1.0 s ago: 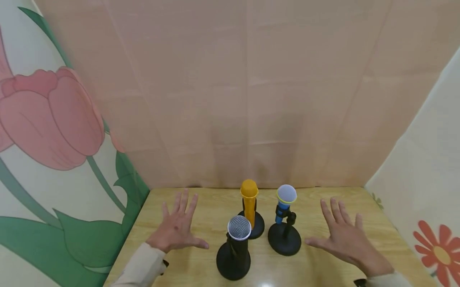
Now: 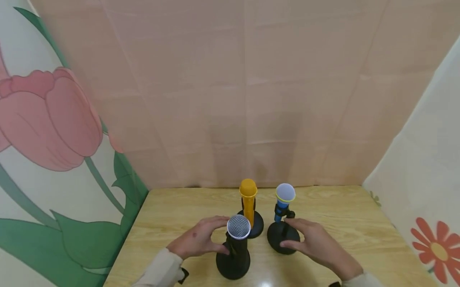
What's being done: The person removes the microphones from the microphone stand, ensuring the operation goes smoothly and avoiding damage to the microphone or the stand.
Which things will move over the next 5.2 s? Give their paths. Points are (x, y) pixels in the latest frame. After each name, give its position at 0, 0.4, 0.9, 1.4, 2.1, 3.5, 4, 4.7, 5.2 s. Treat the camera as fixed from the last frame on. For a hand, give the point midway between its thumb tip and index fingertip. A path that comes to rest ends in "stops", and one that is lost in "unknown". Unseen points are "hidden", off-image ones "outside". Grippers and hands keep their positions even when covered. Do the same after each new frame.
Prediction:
black microphone with silver mesh head: (239, 239) (239, 239) (239, 239) (239, 239) (244, 229) (244, 204) stops
black round-base microphone stand: (231, 254) (231, 254) (231, 254) (231, 252) (233, 247) (234, 227) stops
left hand: (242, 238) (246, 243) (245, 242) (244, 240) (246, 234) (245, 210) stops
right hand: (291, 232) (281, 234) (273, 233) (264, 236) (257, 233) (253, 199) (252, 198) (251, 197) (252, 193)

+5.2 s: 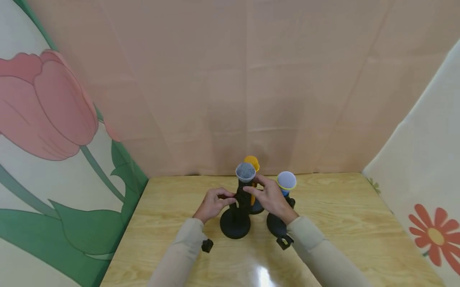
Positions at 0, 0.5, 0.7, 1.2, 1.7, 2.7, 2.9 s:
black microphone with silver mesh head: (244, 190) (244, 189) (244, 189) (244, 189) (245, 184) (246, 175) (247, 173)
right hand: (252, 182) (252, 181) (252, 181) (252, 181) (252, 177) (255, 165) (257, 162)

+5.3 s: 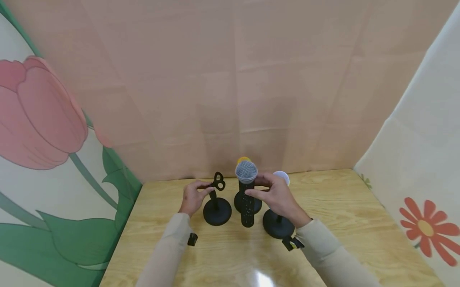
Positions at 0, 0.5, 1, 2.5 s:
black microphone with silver mesh head: (247, 194) (244, 198) (242, 203) (210, 223)
black round-base microphone stand: (216, 202) (211, 196) (204, 191) (197, 181)
left hand: (221, 185) (216, 179) (209, 174) (201, 166)
right hand: (254, 185) (252, 190) (249, 193) (219, 204)

